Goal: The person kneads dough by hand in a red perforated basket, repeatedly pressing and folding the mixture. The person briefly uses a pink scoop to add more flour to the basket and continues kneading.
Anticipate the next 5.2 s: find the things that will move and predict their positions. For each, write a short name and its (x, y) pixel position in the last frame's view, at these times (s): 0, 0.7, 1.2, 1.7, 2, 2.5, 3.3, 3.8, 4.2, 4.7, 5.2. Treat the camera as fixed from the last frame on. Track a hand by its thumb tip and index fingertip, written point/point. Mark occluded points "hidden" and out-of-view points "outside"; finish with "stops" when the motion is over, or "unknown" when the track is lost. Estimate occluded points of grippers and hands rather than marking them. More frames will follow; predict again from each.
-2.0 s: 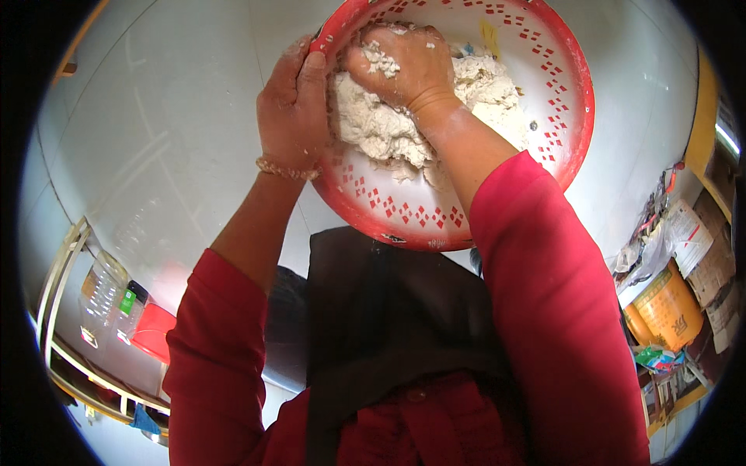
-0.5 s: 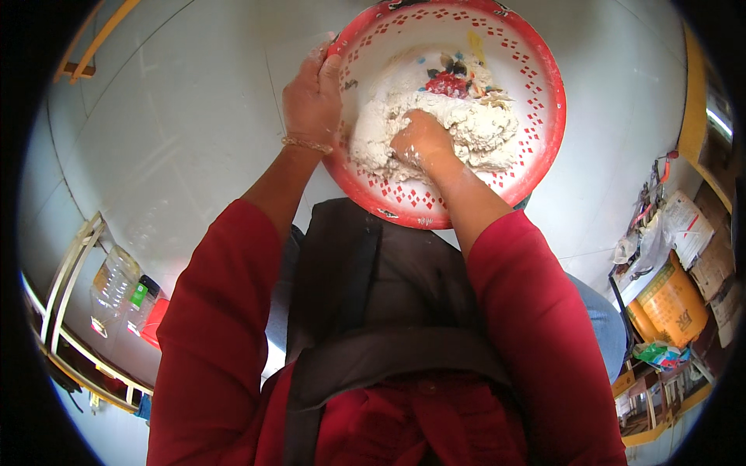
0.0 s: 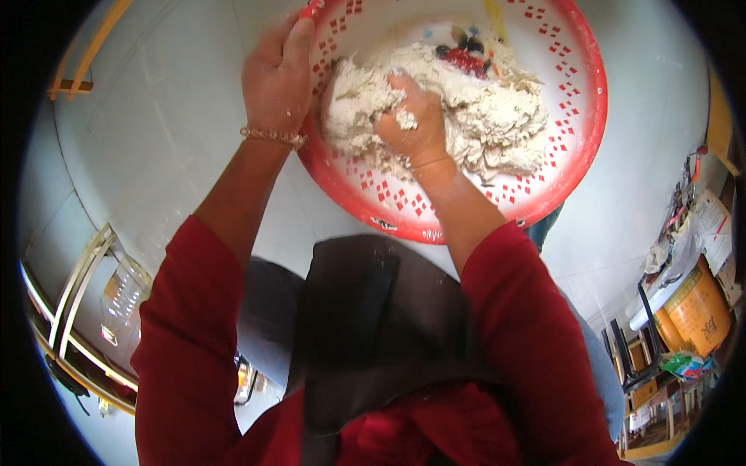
red-rimmed enamel basin: (449, 91) (445, 81) (454, 80) (449, 91) (446, 84) (445, 72) (444, 81) (436, 90) (430, 93) (439, 84) (448, 84)
white dough: (436, 114) (399, 109) (464, 118) (454, 115) (449, 109) (438, 82) (422, 130) (412, 103) (409, 102) (421, 104) (437, 113)
left hand: (308, 28)/(304, 21) (292, 40)/(288, 27) (299, 37)/(294, 25) (293, 43)/(289, 33) (292, 35)/(289, 27) (324, 163)/(346, 156) (282, 54)/(295, 58) (274, 68)/(288, 74) (270, 72)/(285, 78) (276, 57)/(286, 58) (286, 49)/(294, 49)
right hand: (378, 117)/(382, 88) (351, 29)/(362, 24) (392, 167)/(402, 135) (408, 160)/(402, 142) (363, 125)/(358, 94) (354, 66)/(343, 42) (453, 169)/(439, 122) (429, 116)/(426, 114) (415, 106)/(396, 74) (386, 58)/(383, 20) (372, 149)/(373, 121)

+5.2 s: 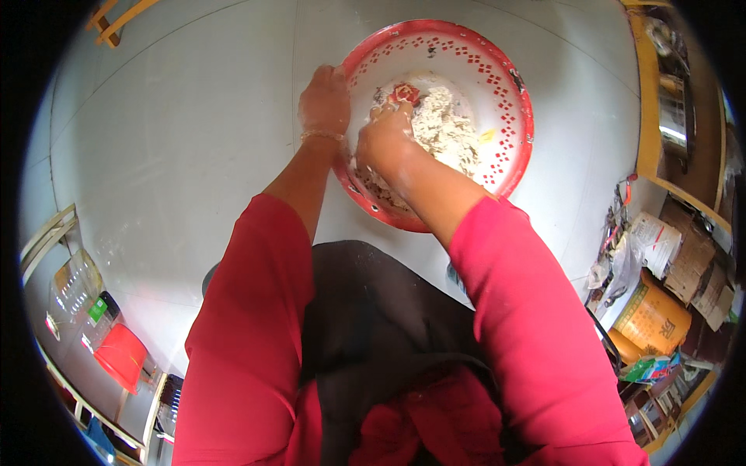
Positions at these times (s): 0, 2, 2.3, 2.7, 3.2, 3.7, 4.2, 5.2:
white dough: (425, 142) (465, 145) (445, 127) (435, 124) (438, 140) (472, 151) (446, 126) (439, 123)
left hand: (339, 68)/(336, 72) (345, 66)/(343, 73) (342, 70)/(341, 80) (341, 72)/(341, 81) (347, 62)/(340, 65) (350, 73)/(343, 77) (350, 75)/(349, 86) (346, 68)/(343, 68)
right hand: (374, 163)/(375, 145) (434, 178)/(431, 143) (397, 134)/(401, 113) (371, 108)/(381, 94) (385, 124)/(399, 111) (432, 181)/(417, 161) (378, 134)/(385, 119) (413, 56)/(417, 66)

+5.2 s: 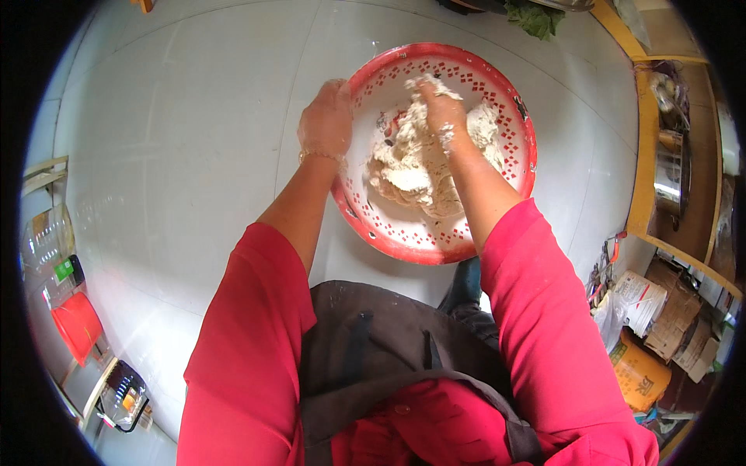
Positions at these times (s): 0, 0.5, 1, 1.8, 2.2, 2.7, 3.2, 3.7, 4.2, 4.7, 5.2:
red-rimmed enamel basin: (434, 153) (435, 158) (434, 156) (433, 156) (435, 154) (433, 156) (433, 159) (431, 163) (429, 168) (413, 146) (414, 163)
white dough: (429, 157) (423, 160) (441, 160) (432, 167) (430, 169) (441, 171) (445, 180) (440, 176) (429, 190) (416, 180) (423, 198)
left hand: (345, 84)/(343, 86) (356, 85)/(353, 81) (356, 83)/(362, 80) (350, 83)/(363, 80) (353, 84)/(362, 80) (361, 85)/(368, 78) (360, 87)/(364, 81) (373, 76)/(383, 72) (331, 177)/(337, 169) (346, 66)/(352, 62) (348, 82)/(354, 77)
right hand: (413, 85)/(416, 97) (495, 92)/(464, 79) (383, 108)/(373, 99) (394, 110)/(391, 98) (410, 108)/(410, 103) (378, 155)/(384, 144) (428, 109)/(434, 103) (369, 194)/(368, 180) (409, 112)/(418, 103) (366, 209)/(356, 196) (428, 101)/(435, 103)

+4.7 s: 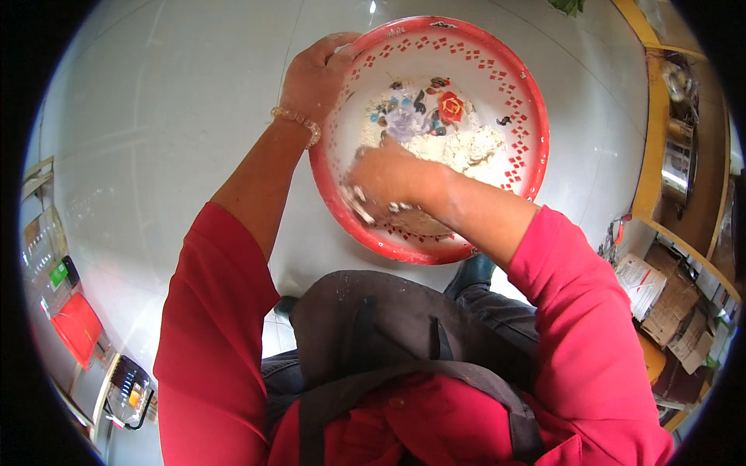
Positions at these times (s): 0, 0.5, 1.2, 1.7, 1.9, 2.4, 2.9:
red-rimmed enamel basin: (429, 140) (430, 159) (431, 161) (428, 148) (435, 159) (434, 156) (449, 149)
white dough: (429, 172) (433, 186) (425, 195) (424, 184) (438, 183) (443, 184) (429, 176)
left hand: (351, 50)/(357, 45) (355, 70)/(360, 61) (359, 69)/(363, 60) (357, 59)/(359, 50) (363, 63)/(363, 52) (360, 78)/(360, 67) (356, 83)/(357, 72)
right hand: (377, 205)/(365, 189) (440, 84)/(446, 84) (386, 134)/(386, 120) (365, 124)/(372, 117) (379, 196)/(373, 170) (395, 198)/(387, 166) (369, 165)/(371, 145)

